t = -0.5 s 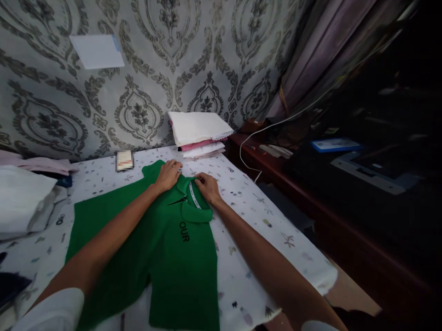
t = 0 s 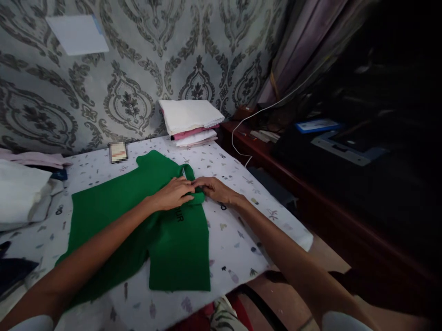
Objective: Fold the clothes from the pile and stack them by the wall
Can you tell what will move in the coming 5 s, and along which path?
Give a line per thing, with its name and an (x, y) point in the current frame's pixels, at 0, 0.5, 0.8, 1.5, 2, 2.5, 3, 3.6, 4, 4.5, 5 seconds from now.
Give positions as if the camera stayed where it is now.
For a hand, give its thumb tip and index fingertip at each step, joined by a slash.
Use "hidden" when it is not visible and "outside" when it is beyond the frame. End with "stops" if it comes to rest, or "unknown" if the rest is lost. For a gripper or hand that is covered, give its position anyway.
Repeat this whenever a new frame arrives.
green polo shirt: (142, 225) (142, 224) (138, 223) (144, 227) (155, 226) (155, 228) (148, 232) (147, 233) (152, 230) (145, 234) (146, 230)
left hand: (195, 196)/(193, 197) (181, 193)/(185, 187) (87, 230)/(84, 228) (59, 290)/(64, 273) (121, 204)/(121, 190) (87, 194)/(90, 190) (65, 212)/(76, 208) (59, 227)/(75, 220) (85, 199)/(88, 191) (103, 231)/(106, 215) (64, 305)/(87, 285)
right hand: (205, 190)/(193, 191) (207, 189)/(199, 187) (198, 226)/(207, 228) (212, 253)/(217, 244) (161, 166)/(157, 166) (156, 156)/(157, 155) (163, 169)/(165, 167) (182, 202)/(176, 203) (146, 188)/(144, 182) (155, 218)/(148, 206) (217, 246)/(206, 247)

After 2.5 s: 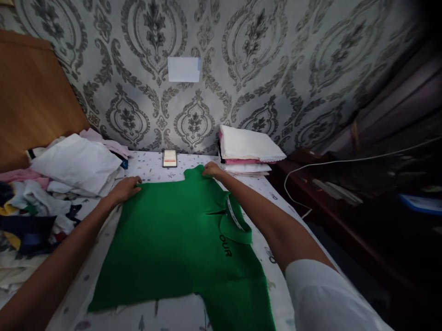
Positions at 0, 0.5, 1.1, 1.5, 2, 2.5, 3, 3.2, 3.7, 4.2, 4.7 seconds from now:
green polo shirt: (181, 244) (181, 248) (180, 248) (182, 246) (179, 249) (183, 246) (175, 227) (175, 226) (175, 227) (178, 225) (179, 224)
left hand: (139, 187)/(141, 184) (126, 199)/(132, 198) (116, 210)/(127, 208) (141, 193)/(143, 186) (149, 230)/(152, 215) (104, 288)/(123, 278) (116, 248)/(116, 245) (118, 250)/(117, 242) (117, 235)/(118, 227) (126, 236)/(126, 223) (147, 254)/(154, 228)
right hand: (203, 173)/(204, 172) (217, 191)/(220, 190) (230, 234)/(222, 232) (194, 204)/(191, 196) (201, 240)/(194, 223) (267, 311)/(250, 303) (229, 212)/(228, 218) (230, 223)/(227, 212) (236, 226)/(230, 211) (219, 230)/(212, 221) (193, 237)/(193, 215)

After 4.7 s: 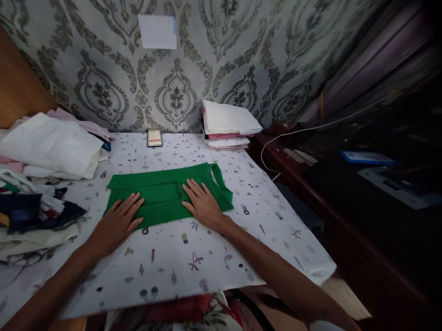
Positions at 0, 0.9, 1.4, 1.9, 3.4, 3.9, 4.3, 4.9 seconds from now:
green polo shirt: (169, 195) (170, 195) (172, 196) (172, 194) (188, 191) (189, 192) (189, 190) (188, 194)
left hand: (142, 220)/(146, 199) (143, 219)/(145, 201) (106, 175)/(108, 175) (117, 180)/(112, 180) (170, 164)/(171, 166) (170, 169)/(174, 165) (171, 180)/(174, 172) (166, 176)/(175, 177)
right hand: (182, 202)/(181, 185) (207, 174)/(203, 172) (136, 231)/(136, 225) (114, 228)/(109, 228) (174, 210)/(181, 214) (175, 207)/(182, 214) (185, 198)/(184, 203) (177, 176)/(176, 176)

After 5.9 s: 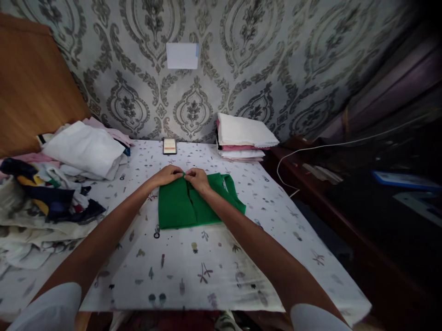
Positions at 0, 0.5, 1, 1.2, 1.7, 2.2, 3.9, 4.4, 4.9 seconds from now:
green polo shirt: (198, 202) (198, 201) (198, 202) (199, 199) (200, 196) (202, 198) (209, 191) (208, 192) (206, 197)
left hand: (182, 174)/(184, 177) (182, 176)/(184, 176) (182, 177)/(183, 172) (180, 189)/(181, 182) (174, 228)/(183, 219) (162, 176)/(163, 179) (222, 187)/(219, 173) (227, 194)/(224, 181) (223, 170)/(223, 169)
right hand: (184, 176)/(184, 176) (186, 178)/(187, 175) (188, 181)/(186, 177) (186, 200)/(184, 199) (193, 222)/(192, 225) (169, 190)/(175, 178) (233, 176)/(213, 170) (234, 183)/(230, 171) (233, 200)/(239, 196)

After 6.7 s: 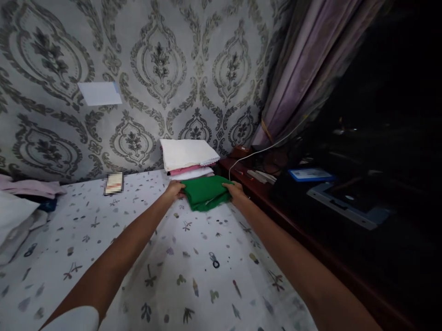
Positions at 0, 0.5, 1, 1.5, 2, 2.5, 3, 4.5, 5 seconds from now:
white garment: (14, 216) (14, 216) (14, 216) (14, 216) (14, 216) (14, 216) (14, 216) outside outside
left hand: (188, 180)/(187, 180) (182, 193)/(180, 189) (118, 256)/(126, 245) outside outside outside outside outside outside
right hand: (220, 183)/(223, 184) (202, 187)/(204, 177) (189, 199)/(192, 187) (167, 218)/(166, 202) (145, 233)/(149, 225) (143, 232)/(149, 227) (142, 234)/(148, 228) (145, 231)/(148, 226) (139, 225)/(141, 222)

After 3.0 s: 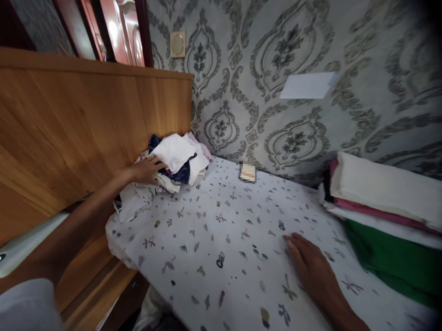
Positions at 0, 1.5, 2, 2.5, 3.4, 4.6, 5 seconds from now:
white garment: (198, 161) (189, 128) (228, 130) (294, 267) (274, 245) hidden (264, 272)
left hand: (157, 181)/(167, 168) (179, 120)/(178, 119) (217, 132)/(221, 128) (271, 257)/(260, 262) (208, 184)/(204, 183) unknown
right hand: (288, 245)/(282, 239) (292, 245)/(284, 237) (305, 239)/(288, 232) (314, 240)/(292, 232) (331, 253)/(327, 250) outside (312, 288)/(299, 284)

